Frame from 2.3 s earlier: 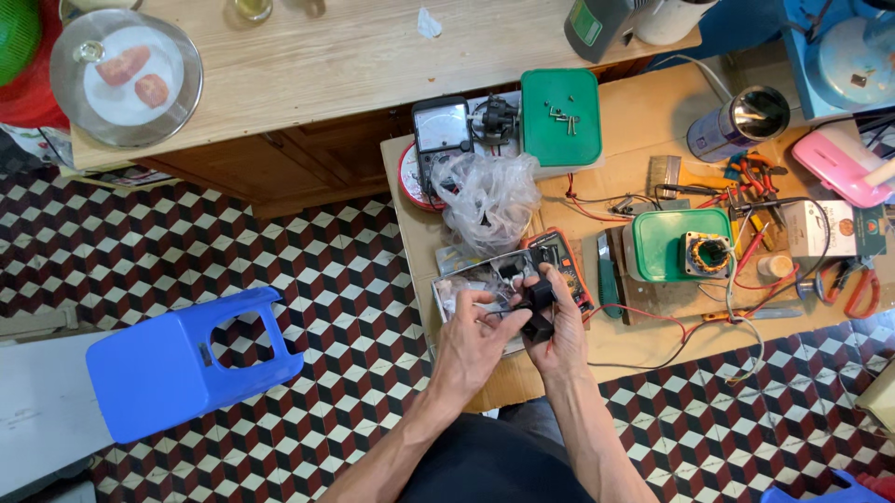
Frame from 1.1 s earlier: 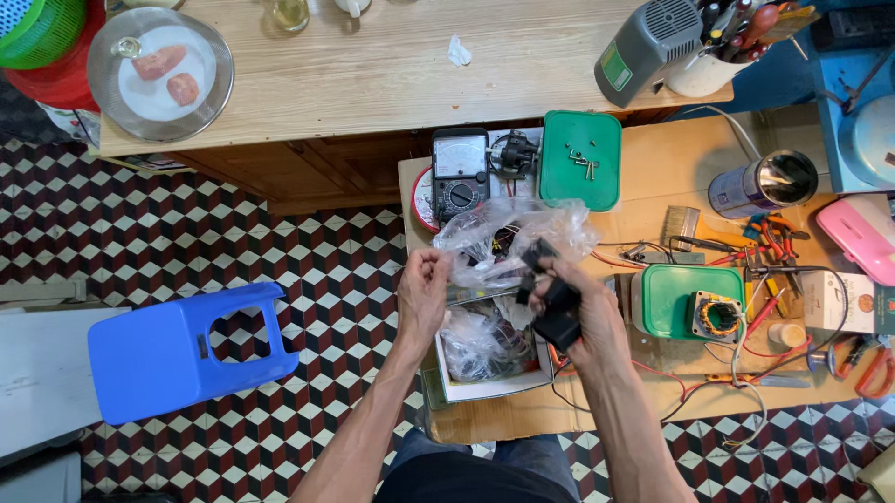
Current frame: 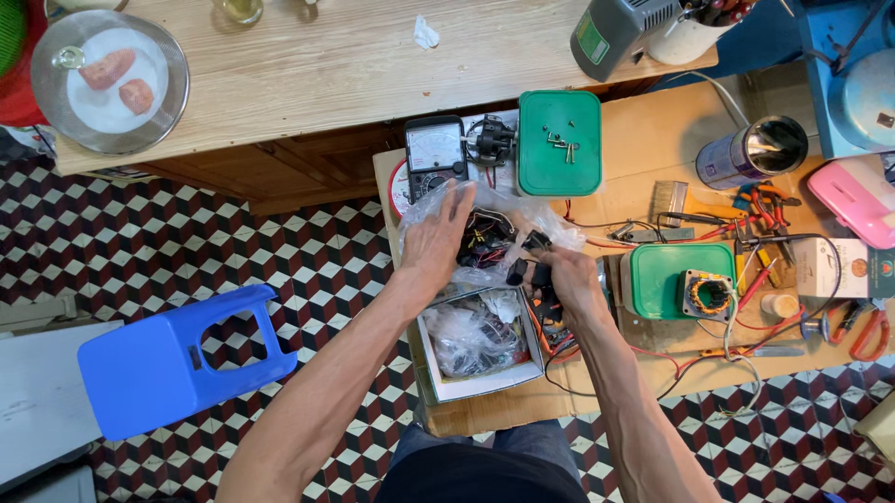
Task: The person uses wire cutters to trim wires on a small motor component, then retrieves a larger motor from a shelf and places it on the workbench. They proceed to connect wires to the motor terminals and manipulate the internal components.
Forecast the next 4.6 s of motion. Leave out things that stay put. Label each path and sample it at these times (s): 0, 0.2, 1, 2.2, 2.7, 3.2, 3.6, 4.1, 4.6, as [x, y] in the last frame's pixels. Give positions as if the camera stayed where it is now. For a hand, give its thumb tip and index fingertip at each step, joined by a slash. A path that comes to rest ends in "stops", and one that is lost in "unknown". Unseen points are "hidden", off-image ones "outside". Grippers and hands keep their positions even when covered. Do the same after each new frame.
clear plastic bag of wires and white paper: [474, 337] [474, 337] [474, 337] [467, 405] [461, 374] [464, 377] [491, 400] [612, 416] [638, 425]
crumpled white tissue: [503, 305] [503, 305] [503, 305] [497, 312] [431, 341] [425, 336] [420, 339] [397, 329] [452, 341]
left hand: [441, 254]/[467, 186] [459, 282]/[467, 191] [393, 294]/[387, 267] [493, 334]/[475, 302] [417, 351]/[423, 321] [416, 343]/[427, 329] [410, 345]/[426, 334] [394, 336]/[392, 315] [475, 371]/[491, 343]
right hand: [542, 254]/[526, 249] [528, 263]/[511, 270] [522, 265]/[511, 268] [500, 418]/[494, 400] [468, 375]/[501, 351] [483, 358]/[497, 344] [549, 376]/[536, 368] [696, 405]/[662, 370] [728, 429]/[697, 382]

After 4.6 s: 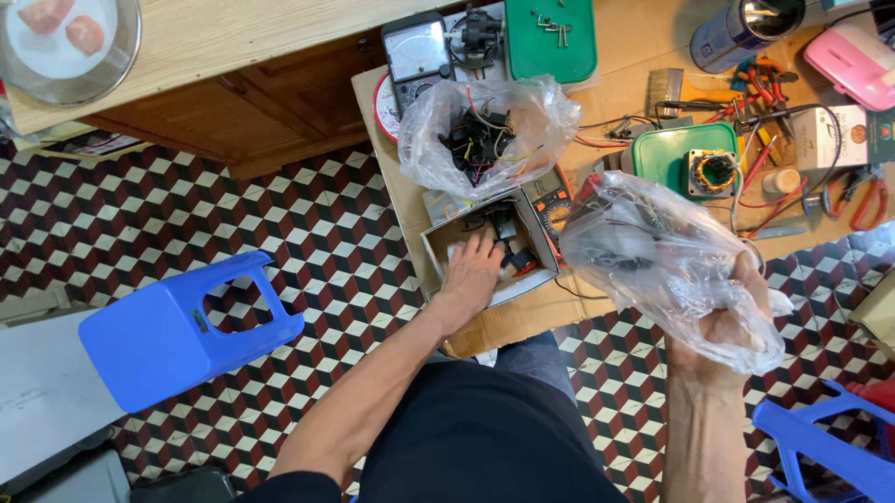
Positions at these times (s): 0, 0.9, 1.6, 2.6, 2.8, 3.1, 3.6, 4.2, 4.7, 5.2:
clear plastic bag of wires and white paper: [664, 265] [659, 279] [567, 274] [526, 253] [510, 254] [504, 259] [502, 259] [496, 255] [486, 252] [488, 252]
crumpled white tissue: [459, 250] [467, 268] [443, 258] hidden hidden hidden hidden hidden hidden hidden
left hand: [484, 277]/[497, 248] [451, 258]/[455, 247] [529, 324]/[487, 241] [496, 248]/[475, 227] [530, 277]/[508, 252] [547, 300]/[530, 268] [543, 298]/[512, 273] [502, 291]/[497, 293] [488, 283]/[484, 282] [486, 287]/[486, 289]
right hand: [750, 262]/[717, 227] [734, 264]/[693, 235] [627, 244]/[593, 229] [576, 239]/[556, 232] [569, 238]/[556, 238] [571, 252]/[580, 236] [550, 284]/[548, 279] [551, 296]/[539, 297] [525, 272]/[523, 268] [509, 257]/[505, 251]

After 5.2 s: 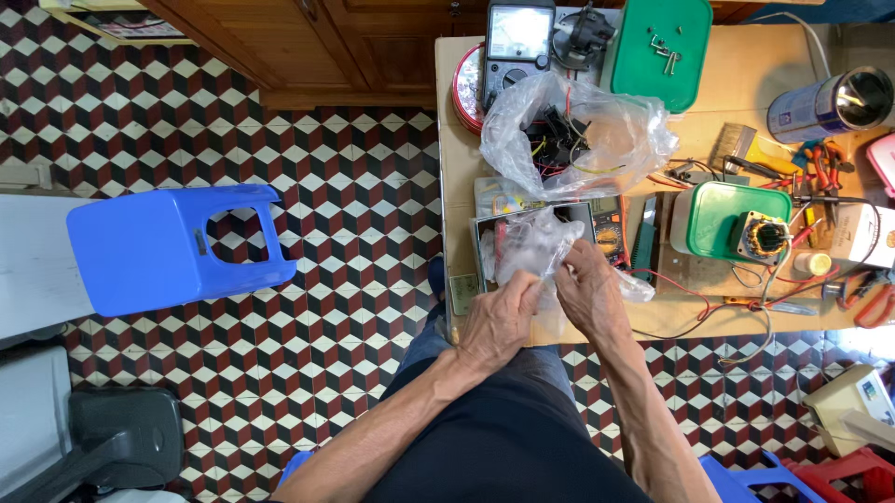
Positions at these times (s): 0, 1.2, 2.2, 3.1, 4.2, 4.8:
clear plastic bag of wires and white paper: [541, 251] [519, 255] [523, 259] [533, 257] [557, 268] [559, 273]
left hand: [538, 287]/[534, 288] [488, 217]/[481, 210] [492, 220]/[490, 212] [504, 213]/[499, 205] [545, 233]/[541, 224] [538, 219]/[532, 215]
right hand: [556, 262]/[551, 255] [535, 257]/[535, 254] [524, 298]/[527, 295] [484, 222]/[488, 228] [610, 273]/[589, 270] [547, 271]/[540, 260]

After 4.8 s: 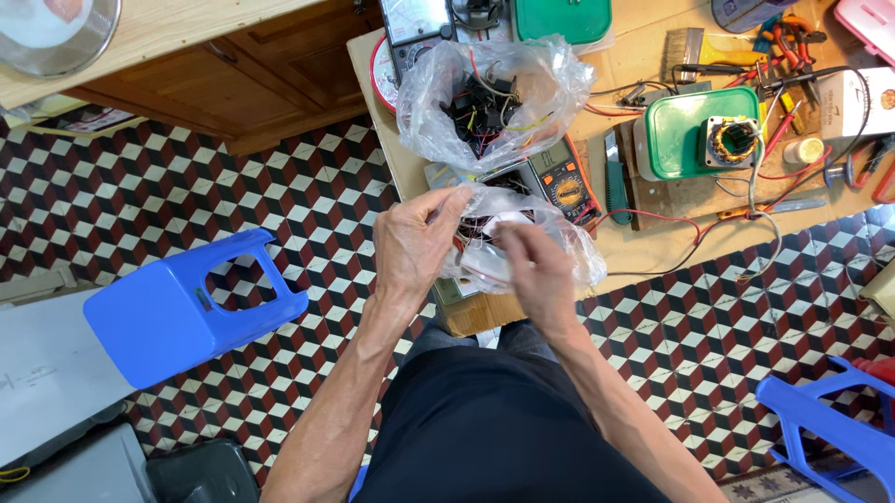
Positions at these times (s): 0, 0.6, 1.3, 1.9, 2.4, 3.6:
clear plastic bag of wires and white paper: [512, 240] [497, 232] [478, 232] [493, 210] [442, 222] [442, 222]
small motor stator with copper coils: [730, 141] [730, 141] [730, 141] [730, 141] [730, 141] [711, 129]
left hand: [464, 193]/[464, 190] [454, 168]/[457, 174] [475, 295]/[473, 294] [516, 230]/[515, 225] [768, 273]/[812, 254] [740, 135]/[685, 101]
right hand: [504, 242]/[497, 232] [572, 278]/[575, 243] [451, 256]/[441, 237] [500, 299]/[499, 266] [791, 324]/[787, 282] [837, 220]/[840, 187]

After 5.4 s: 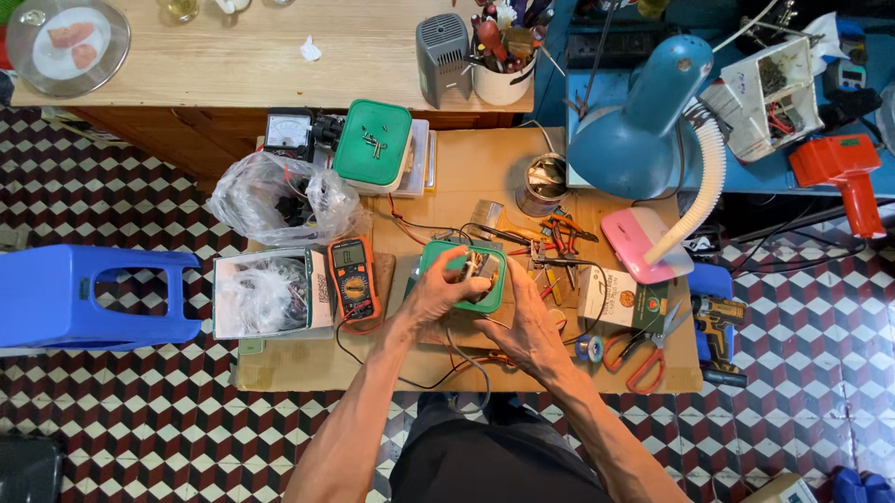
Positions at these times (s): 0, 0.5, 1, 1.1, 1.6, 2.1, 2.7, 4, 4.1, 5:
small motor stator with copper coils: [475, 270] [496, 278] hidden hidden hidden hidden hidden hidden hidden [512, 201]
left hand: [481, 287]/[463, 249] [505, 298]/[488, 251] [567, 347]/[573, 319] [612, 437]/[627, 418] outside outside outside outside outside unknown
right hand: [480, 326]/[510, 260] [546, 392]/[596, 365] [619, 495]/[663, 489] outside outside outside outside outside outside outside

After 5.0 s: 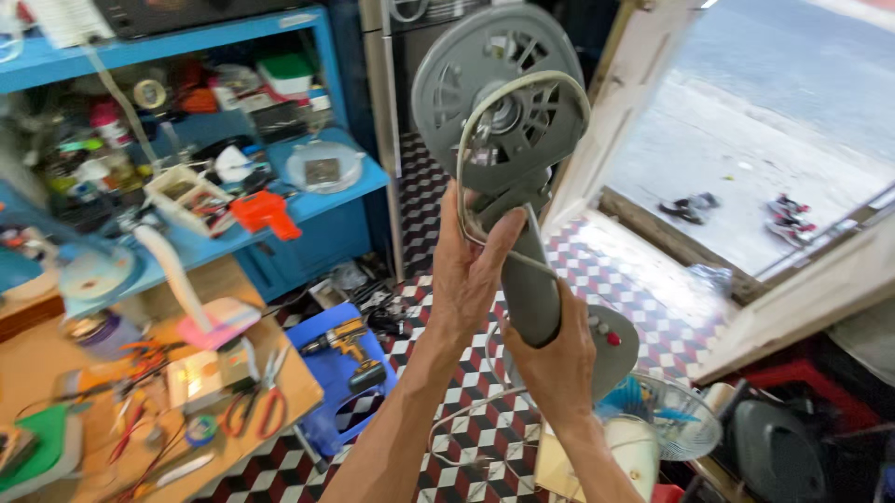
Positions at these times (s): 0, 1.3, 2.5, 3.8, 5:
grey fan body with base and cord: [523, 245] outside outside outside outside
left hand: [515, 220]/[490, 172] outside outside outside outside
right hand: [506, 321]/[559, 275] [132, 495]/[123, 502] outside outside outside

